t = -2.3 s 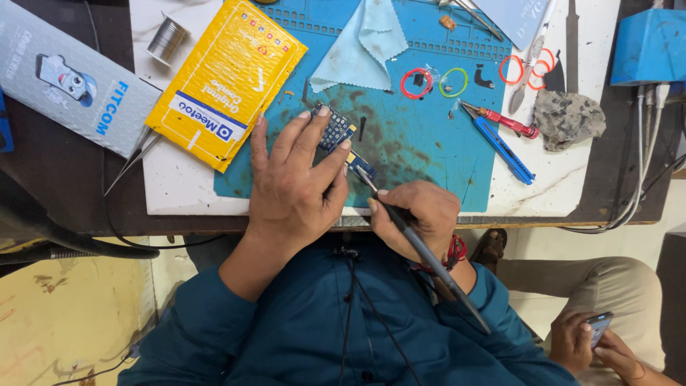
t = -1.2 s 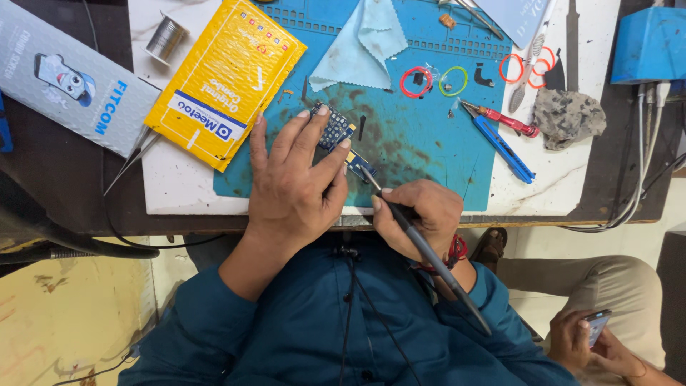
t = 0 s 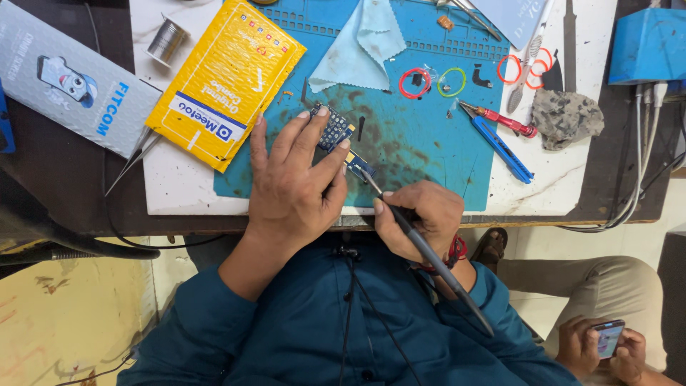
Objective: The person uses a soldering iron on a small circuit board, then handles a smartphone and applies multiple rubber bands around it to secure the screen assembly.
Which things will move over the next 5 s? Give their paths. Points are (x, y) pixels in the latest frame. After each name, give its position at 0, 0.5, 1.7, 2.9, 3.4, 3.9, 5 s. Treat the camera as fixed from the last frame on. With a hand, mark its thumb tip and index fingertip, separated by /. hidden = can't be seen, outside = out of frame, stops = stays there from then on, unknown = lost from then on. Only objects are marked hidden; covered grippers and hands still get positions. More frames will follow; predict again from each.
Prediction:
grey soldering iron: (423, 247) (423, 249) (427, 249) (430, 254) (432, 252) (433, 254) (451, 252)
small blue circuit board: (340, 136) (341, 137) (341, 136) (340, 136) (340, 135) (340, 136) (347, 156)
left hand: (343, 171)/(344, 144) (343, 171)/(344, 144) (342, 170)/(345, 144) (342, 170)/(344, 144) (342, 170)/(343, 143) (342, 169)/(343, 144) (343, 167)/(352, 123)
right hand: (378, 202)/(390, 198) (377, 203)/(390, 200) (381, 201)/(393, 200) (383, 203)/(396, 202) (385, 201)/(397, 202) (387, 203)/(398, 203) (416, 199)/(425, 198)

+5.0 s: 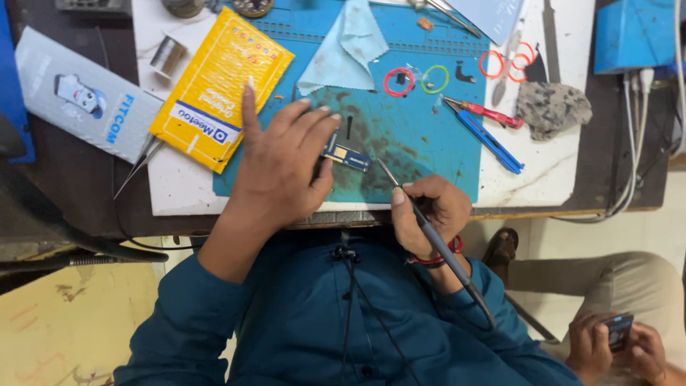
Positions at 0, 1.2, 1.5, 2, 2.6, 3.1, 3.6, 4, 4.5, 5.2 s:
grey soldering iron: (436, 239) (399, 227) stops
left hand: (328, 161)/(334, 119) (325, 163)/(316, 138) stops
right hand: (400, 189)/(409, 188) (357, 183)/(369, 181) stops

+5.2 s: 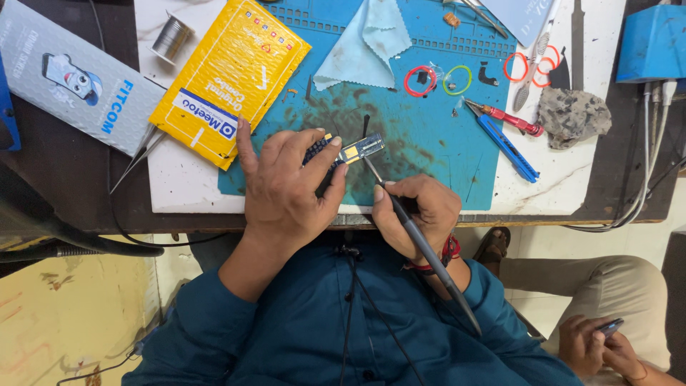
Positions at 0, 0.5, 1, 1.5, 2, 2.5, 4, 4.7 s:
grey soldering iron: (420, 240) (419, 240) (419, 241) (420, 240) (418, 239) (430, 242) outside hidden
small blue circuit board: (342, 154) (342, 155) (342, 155) (343, 156) (342, 156) (341, 155) hidden (324, 174)
black smartphone body: (609, 327) (609, 327) (609, 327) (609, 327) (609, 327) (609, 327) (609, 327) (600, 195)
phone screen panel: (609, 327) (609, 327) (609, 327) (609, 327) (609, 327) (609, 327) (609, 327) (600, 196)
red rubber band: hidden hidden hidden hidden (620, 343) (620, 343) (620, 343) (586, 229)
left hand: (342, 168)/(337, 144) (342, 169)/(337, 144) (342, 169)/(337, 144) (343, 169)/(337, 144) (342, 169)/(337, 144) (342, 168)/(337, 143) (291, 284)/(288, 276) (323, 189)/(309, 155)
right hand: (379, 188)/(392, 186) (379, 188)/(391, 187) (378, 189)/(391, 187) (380, 187)/(392, 187) (377, 187)/(391, 186) (387, 189)/(398, 188) outside (585, 186)/(644, 191)

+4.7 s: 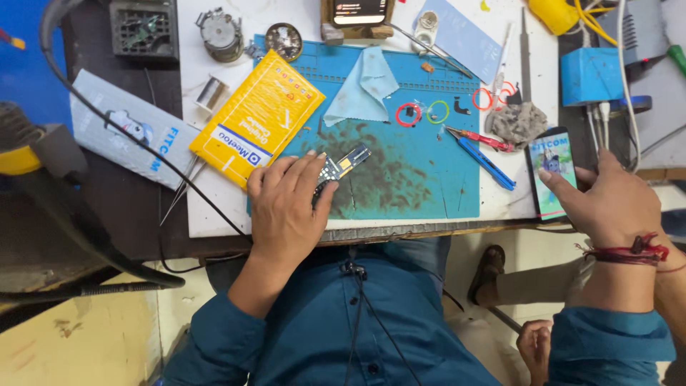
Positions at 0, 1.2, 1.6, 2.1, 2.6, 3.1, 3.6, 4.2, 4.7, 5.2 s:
small blue circuit board: (334, 172) (277, 100) stops
black smartphone body: (553, 175) (499, 184) (358, 182) (346, 189) (347, 198) (284, 198) (296, 180) (388, 174) stops
phone screen panel: (553, 175) (504, 185) hidden hidden hidden hidden hidden (415, 179) (416, 173) (410, 172)
red rubber band: (555, 214) (465, 230) (386, 225) hidden hidden hidden (458, 97) stops
left hand: (334, 186)/(322, 157) (445, 242)/(412, 156) (384, 196)/(382, 171) (340, 179)/(363, 167) (337, 177)/(362, 169) (252, 185)/(305, 153) (300, 178)/(307, 144) (403, 204)/(399, 142) (404, 206)/(405, 133) (403, 202)/(402, 145)
right hand: (544, 176)/(591, 176) (498, 176)/(504, 164) (359, 240)/(379, 181) (361, 243)/(375, 240) (364, 245)/(392, 248) (394, 134)/(424, 97) (367, 136)/(391, 92) (472, 123)/(478, 112) (444, 174)/(453, 160) (440, 170)/(451, 155)

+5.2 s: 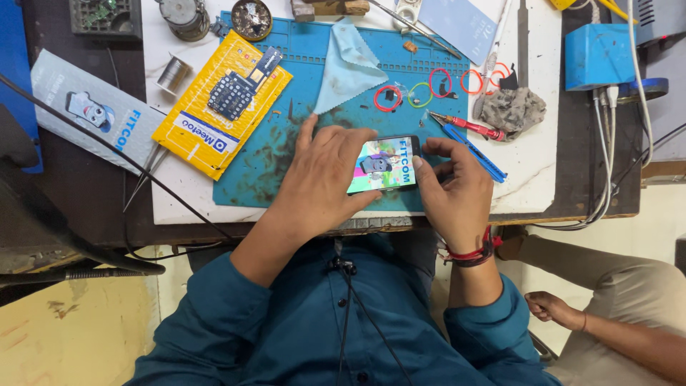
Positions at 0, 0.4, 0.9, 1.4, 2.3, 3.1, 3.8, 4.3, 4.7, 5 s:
phone screen panel: (367, 165) (368, 169) (379, 160) (299, 184) (264, 189) (268, 193) (300, 181) (417, 107) (410, 104) (390, 111)
clear protective film: hidden hidden hidden (299, 184) (270, 190) (307, 184) (569, 86) hidden hidden hidden
yellow and black glue tube: hidden hidden hidden hidden hidden hidden (566, 169) (560, 155) (557, 162) (486, 180)
left hand: (377, 197)/(371, 135) (375, 198)/(371, 143) (385, 202)/(366, 112) (328, 221)/(296, 143) (304, 219)/(273, 148) (308, 216)/(278, 151) (337, 212)/(296, 124) (425, 140)/(399, 55) (422, 156)/(403, 87) (418, 238)/(422, 181)
right hand: (418, 162)/(431, 146) (422, 161)/(436, 149) (461, 154)/(454, 148) (351, 208)/(339, 196) (332, 214)/(318, 197) (320, 198)/(308, 207) (517, 120)/(480, 108) (545, 143)/(585, 126) (538, 157)/(564, 146) (515, 162)/(491, 145)

